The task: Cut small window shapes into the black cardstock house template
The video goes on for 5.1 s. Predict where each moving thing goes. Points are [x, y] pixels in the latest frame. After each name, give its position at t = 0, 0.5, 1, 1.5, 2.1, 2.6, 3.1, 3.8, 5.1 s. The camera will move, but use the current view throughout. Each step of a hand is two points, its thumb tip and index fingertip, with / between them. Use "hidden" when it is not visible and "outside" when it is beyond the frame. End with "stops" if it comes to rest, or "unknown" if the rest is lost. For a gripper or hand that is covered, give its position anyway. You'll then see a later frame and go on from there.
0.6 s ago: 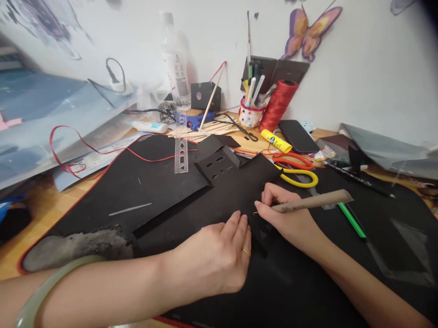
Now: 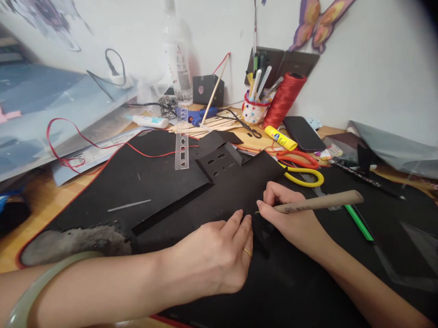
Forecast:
black cardstock house template: [236, 191] [236, 190] [237, 190] [236, 190] [236, 191] [239, 188] [233, 196] [237, 194] [239, 205]
craft knife with beige handle: [311, 204] [313, 207] [314, 207] [314, 206] [312, 200] [310, 200] [322, 195] [321, 194] [325, 191]
left hand: [244, 249]/[254, 231] [247, 248]/[254, 232] [247, 248]/[255, 230] [243, 247]/[253, 230] [250, 240]/[253, 230] [250, 219]/[261, 216] [251, 220]/[259, 217] [252, 221]/[257, 216] [205, 207]/[235, 214]
right hand: [260, 202]/[276, 210] [265, 205]/[277, 208] [267, 207]/[280, 209] [267, 208]/[281, 210] [266, 206]/[280, 209] [266, 205]/[280, 210] [273, 200]/[288, 206] [277, 198]/[294, 203] [276, 194]/[298, 200]

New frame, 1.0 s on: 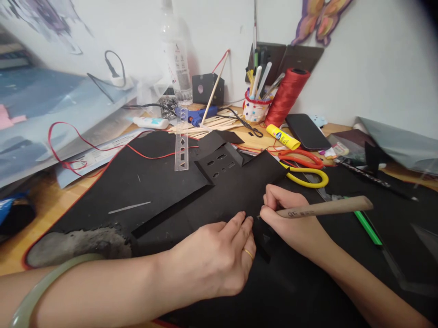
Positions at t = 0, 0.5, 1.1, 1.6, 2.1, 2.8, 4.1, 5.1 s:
black cardstock house template: [236, 191] [236, 192] [235, 192] [239, 190] [233, 198] [237, 195] [239, 207] [245, 225]
craft knife with beige handle: [317, 210] [316, 208] [315, 203] [312, 202] [325, 197] [324, 197] [328, 193] [398, 192]
left hand: [247, 251]/[255, 233] [243, 250]/[252, 232] [249, 244]/[253, 233] [250, 221]/[261, 218] [251, 222]/[260, 219] [252, 223]/[257, 218] [203, 210]/[234, 217] unknown
right hand: [267, 209]/[281, 211] [268, 210]/[282, 212] [267, 208]/[281, 212] [267, 207]/[280, 212] [273, 202]/[290, 209] [278, 200]/[295, 206] [277, 196]/[300, 202] [308, 187]/[333, 201]

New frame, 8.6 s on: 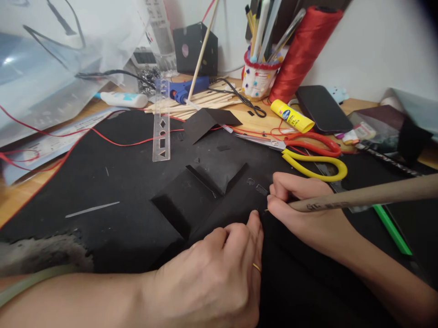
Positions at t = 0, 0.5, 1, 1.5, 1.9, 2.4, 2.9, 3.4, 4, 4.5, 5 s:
black cardstock house template: [243, 244] [243, 246] [241, 244] [243, 246] [235, 246] [236, 246] [240, 245] [241, 265] [234, 247] [233, 243] [230, 245]
craft knife with beige handle: [350, 198] [363, 175] [355, 171] [351, 171] [345, 173] [369, 170] [398, 160] [378, 199] [324, 192] [331, 202] [333, 200]
left hand: [251, 263]/[269, 230] [252, 236]/[256, 223] [260, 212]/[267, 211] [264, 212]/[265, 214] [163, 77]/[172, 74] [250, 271]/[253, 244] [267, 317]/[300, 282] outside/[269, 293] [251, 286]/[258, 253] [240, 271]/[253, 253] [237, 273]/[255, 255]
right hand: [276, 199]/[296, 204] [275, 188]/[300, 195] [279, 183]/[305, 191] [280, 184]/[307, 191] [279, 184]/[303, 192] [281, 169]/[297, 184] [294, 161]/[305, 173] [273, 204]/[293, 209] [258, 198]/[277, 205] stops

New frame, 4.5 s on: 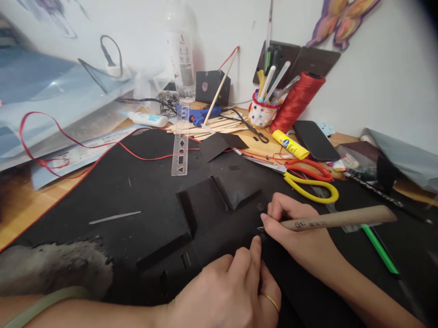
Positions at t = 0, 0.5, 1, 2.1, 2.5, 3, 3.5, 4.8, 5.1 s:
black cardstock house template: [243, 257] [241, 258] [241, 258] [243, 263] [238, 261] [257, 250] [252, 237] [253, 243] [253, 242]
craft knife with beige handle: [327, 220] [329, 219] [331, 221] [325, 223] [354, 205] hidden [278, 203] [289, 216] [290, 216]
left hand: [251, 284]/[262, 267] [250, 284]/[264, 268] [252, 285]/[265, 268] [244, 202]/[249, 202] [267, 214]/[269, 194] [223, 228]/[218, 216] [211, 241]/[221, 235] [212, 238]/[226, 235] [209, 236]/[226, 235]
right hand: [265, 216]/[283, 226] [265, 216]/[283, 224] [270, 220]/[285, 225] [269, 222]/[284, 228] [294, 205]/[322, 215] [380, 181]/[437, 217] [231, 212]/[246, 216] [239, 218]/[252, 226] [240, 218]/[255, 226]

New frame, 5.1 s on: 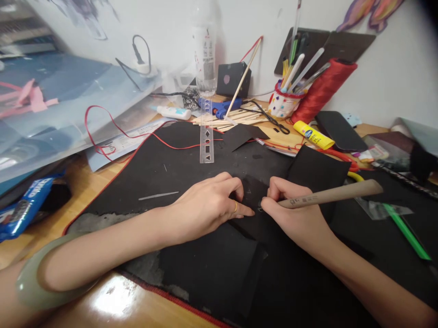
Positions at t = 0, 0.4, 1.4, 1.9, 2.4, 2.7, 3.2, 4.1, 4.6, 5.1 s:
black cardstock house template: [279, 223] [278, 224] [290, 233] [293, 237] [291, 238] [291, 238] [292, 230] [274, 197] [274, 195] [273, 190]
craft knife with beige handle: [320, 197] [322, 196] [310, 187] [315, 185] [317, 182] [318, 182] [311, 184] [324, 196] [332, 205] [333, 203]
left hand: [242, 213]/[255, 215] [243, 214]/[255, 215] [251, 256]/[262, 242] [254, 257]/[263, 244] [254, 252]/[263, 243] [255, 252]/[262, 243] [247, 247]/[251, 233] [287, 276]/[286, 255] [265, 274]/[269, 240] [259, 268]/[268, 241]
right hand: [267, 201]/[284, 206] [267, 201]/[285, 206] [260, 207]/[278, 207] [261, 203]/[278, 204] [263, 204]/[278, 203] [265, 205]/[280, 202] [266, 206]/[281, 204] [267, 201]/[284, 204] [272, 202]/[288, 213] [271, 203]/[285, 211]

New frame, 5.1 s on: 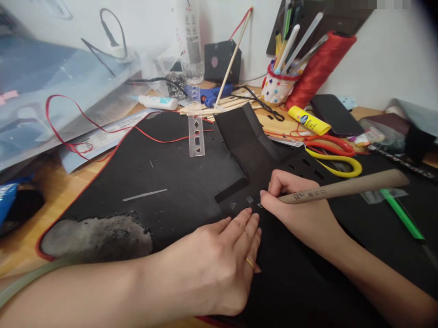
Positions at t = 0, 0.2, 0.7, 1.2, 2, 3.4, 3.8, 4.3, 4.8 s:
left hand: [256, 263]/[265, 234] [255, 264]/[264, 234] [256, 263]/[264, 233] [256, 262]/[264, 233] [255, 261]/[264, 232] [250, 255]/[262, 235] [248, 256]/[263, 235] [252, 257]/[263, 234] [257, 259]/[260, 235]

